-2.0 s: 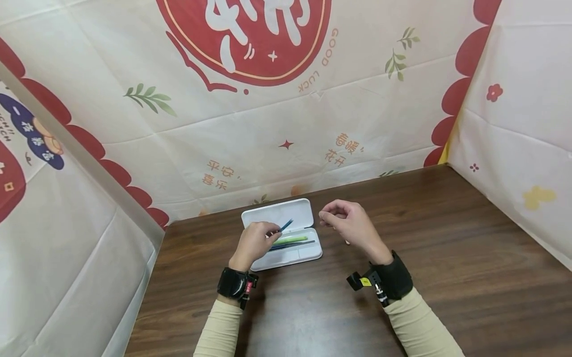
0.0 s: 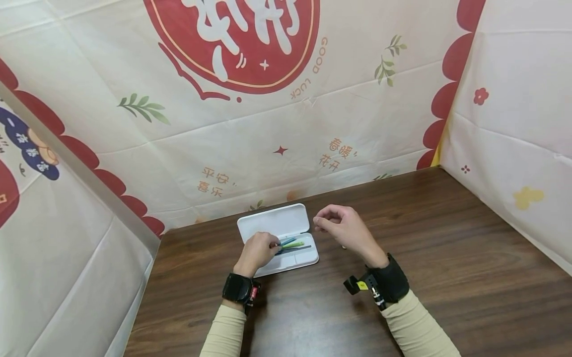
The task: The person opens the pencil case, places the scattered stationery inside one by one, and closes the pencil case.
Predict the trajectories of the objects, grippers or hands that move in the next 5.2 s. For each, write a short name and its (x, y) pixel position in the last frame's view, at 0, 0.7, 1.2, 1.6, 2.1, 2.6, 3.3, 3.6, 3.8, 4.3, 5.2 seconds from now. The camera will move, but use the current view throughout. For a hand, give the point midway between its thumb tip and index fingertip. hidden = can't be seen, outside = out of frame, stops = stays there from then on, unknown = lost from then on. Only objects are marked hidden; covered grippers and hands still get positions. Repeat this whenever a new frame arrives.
pink drawing compass: (343, 247) (343, 247) (343, 247) (343, 247) (343, 247) (343, 247) (343, 247) (343, 247) (343, 247) (343, 247) (338, 232)
left hand: (290, 248) (289, 249) (288, 250) (287, 248) (284, 249) (281, 249) (275, 244) (272, 242) (270, 242) stops
right hand: (324, 221) (323, 222) (322, 222) (322, 222) (321, 222) (320, 224) (323, 223) (331, 222) (336, 221) (346, 219) (351, 223)

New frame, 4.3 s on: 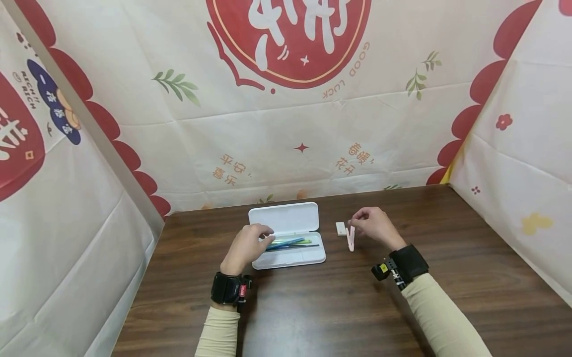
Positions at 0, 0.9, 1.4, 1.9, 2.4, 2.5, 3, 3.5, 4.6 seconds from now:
pink drawing compass: (351, 236) (350, 234) (349, 233) (350, 234) (352, 234) (353, 233) (354, 233) (353, 229) (335, 220)
right hand: (360, 223) (362, 228) (360, 230) (360, 232) (361, 233) (361, 233) (363, 235) (362, 228) (341, 219)

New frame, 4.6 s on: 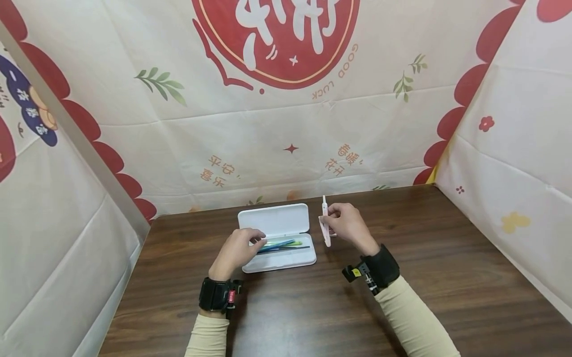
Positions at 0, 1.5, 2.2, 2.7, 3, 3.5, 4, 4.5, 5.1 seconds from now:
pink drawing compass: (325, 222) (319, 220) (321, 221) (318, 221) (317, 222) (316, 224) (313, 225) (309, 227) (307, 227)
right hand: (332, 220) (325, 219) (327, 219) (324, 220) (323, 221) (321, 222) (320, 224) stops

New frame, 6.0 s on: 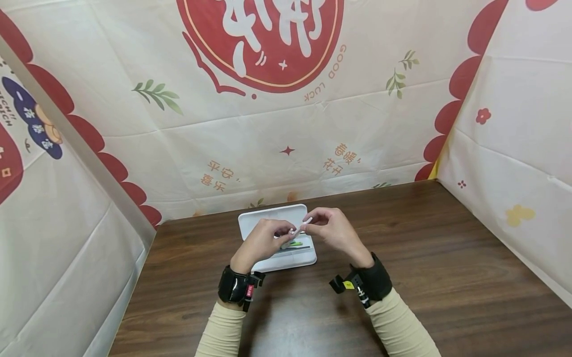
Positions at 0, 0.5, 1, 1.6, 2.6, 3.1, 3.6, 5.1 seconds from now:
pink drawing compass: (296, 233) (292, 237) (289, 238) (284, 243) (279, 250) (277, 253) (276, 256) (273, 261)
left hand: (305, 236) (300, 239) (294, 242) (290, 246) (286, 253) (282, 256) (279, 258) (279, 260)
right hand: (312, 226) (314, 225) (317, 222) (324, 218) (333, 214) (338, 211) stops

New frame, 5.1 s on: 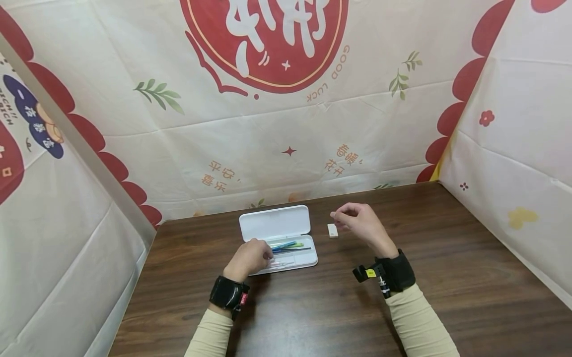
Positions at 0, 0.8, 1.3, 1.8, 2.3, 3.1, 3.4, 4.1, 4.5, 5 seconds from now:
right hand: (342, 216) (343, 218) (343, 219) (342, 220) (340, 224) stops

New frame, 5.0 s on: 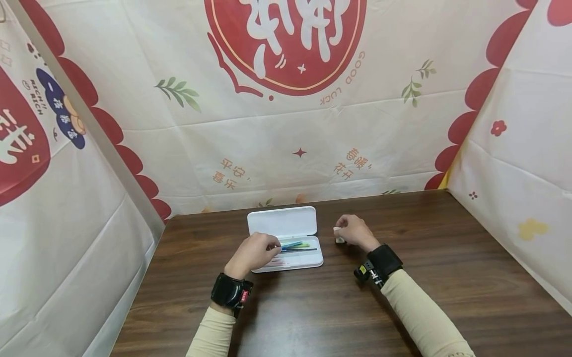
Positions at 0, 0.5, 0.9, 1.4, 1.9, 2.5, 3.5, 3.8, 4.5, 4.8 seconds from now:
white eraser: (339, 235) (336, 235) (329, 234) (322, 235) (316, 236) (312, 236) (311, 239) (312, 242) (311, 247) (312, 251)
left hand: (289, 250) (296, 246) (302, 242) (310, 238) (319, 237) (323, 235) (322, 239) (322, 242) (323, 249) (323, 252)
right hand: (345, 229) (342, 228) (336, 230) (329, 232) (324, 234) (323, 234) (325, 233) (328, 233) (331, 233) (332, 233)

